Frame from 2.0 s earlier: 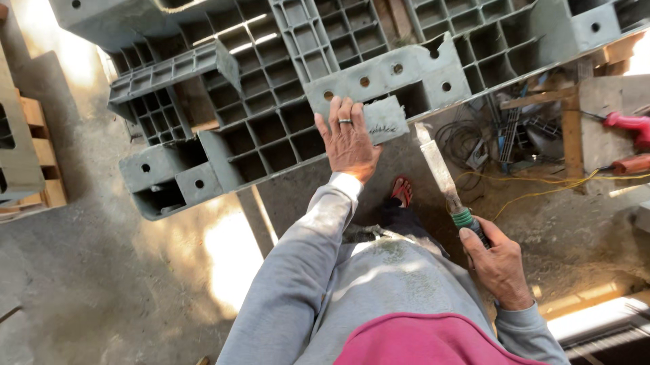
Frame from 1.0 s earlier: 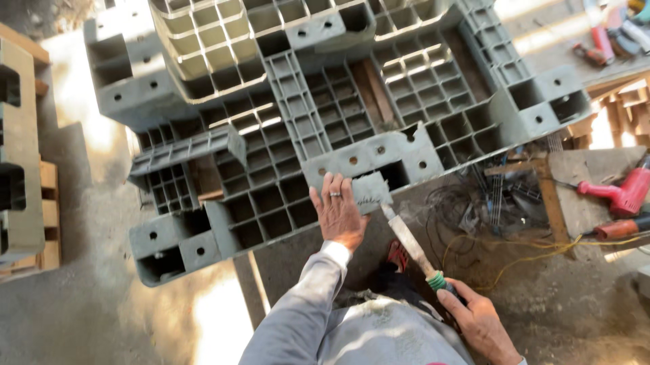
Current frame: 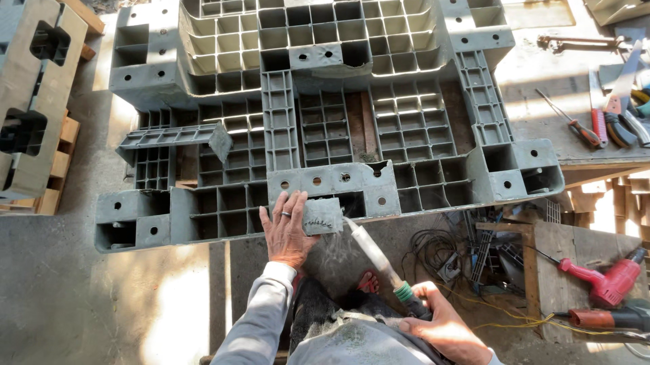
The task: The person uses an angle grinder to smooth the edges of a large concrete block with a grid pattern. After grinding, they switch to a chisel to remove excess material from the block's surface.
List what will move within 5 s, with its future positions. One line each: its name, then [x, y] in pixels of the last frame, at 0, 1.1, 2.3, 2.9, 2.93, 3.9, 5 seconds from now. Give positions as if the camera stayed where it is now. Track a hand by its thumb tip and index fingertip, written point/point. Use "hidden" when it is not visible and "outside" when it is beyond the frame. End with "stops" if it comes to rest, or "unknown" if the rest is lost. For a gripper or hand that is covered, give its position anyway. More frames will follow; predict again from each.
large soldering iron with green and black handle: [393, 279] [412, 244] [412, 230] [406, 223] [405, 222] [391, 214] [395, 221]
left hand: [321, 235]/[303, 194] [322, 251]/[285, 217] [335, 236]/[289, 230] [330, 248]/[317, 245] stops
right hand: [403, 317]/[405, 297] [432, 283]/[425, 263] [442, 242]/[429, 223] [437, 233]/[428, 217] [436, 232]/[427, 216] [419, 219]/[412, 205] [423, 232]/[411, 214]

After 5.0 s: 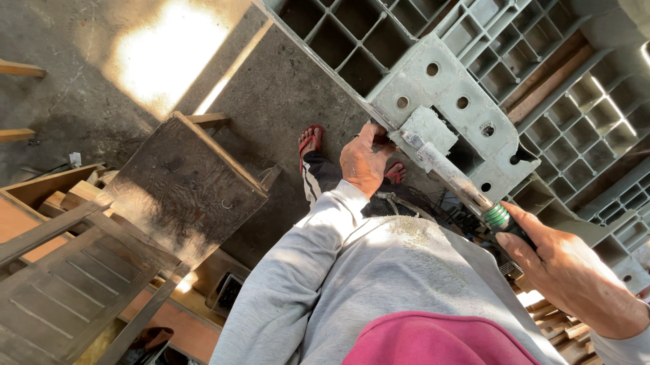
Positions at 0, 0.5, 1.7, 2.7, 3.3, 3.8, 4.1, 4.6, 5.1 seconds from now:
left hand: [393, 145]/[383, 133] [394, 144]/[384, 133] [395, 144]/[387, 134] [392, 165]/[385, 158] [393, 251]/[397, 237] [399, 259]/[402, 250] [383, 237]/[379, 219] [379, 229]/[375, 226] [391, 232]/[393, 208]
right hand: [496, 244]/[498, 214] [487, 243]/[492, 220] [490, 240]/[489, 213] [506, 248]/[507, 225] [499, 242]/[498, 218] [496, 234]/[499, 211] [496, 241]/[502, 218] [496, 240]/[501, 215] [500, 233]/[504, 213]

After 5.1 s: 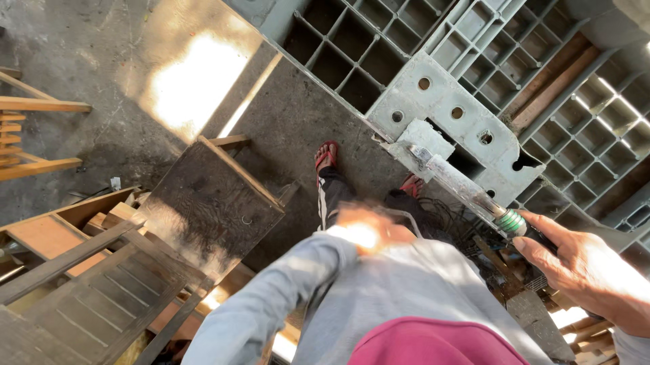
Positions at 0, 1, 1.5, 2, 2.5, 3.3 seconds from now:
large soldering iron with green and black handle: [493, 209] [432, 253] [426, 249] [457, 222] [467, 202] [466, 241]
left hand: [403, 239]/[405, 215] [387, 159]/[383, 129] [387, 162]/[381, 130] [386, 154]/[378, 141] [390, 151]/[381, 139] [391, 159]/[380, 139]
right hand: [516, 238]/[523, 217] [432, 292]/[452, 265] [425, 283]/[446, 258] [467, 264]/[474, 237] [483, 243]/[488, 221] [476, 283]/[484, 256]

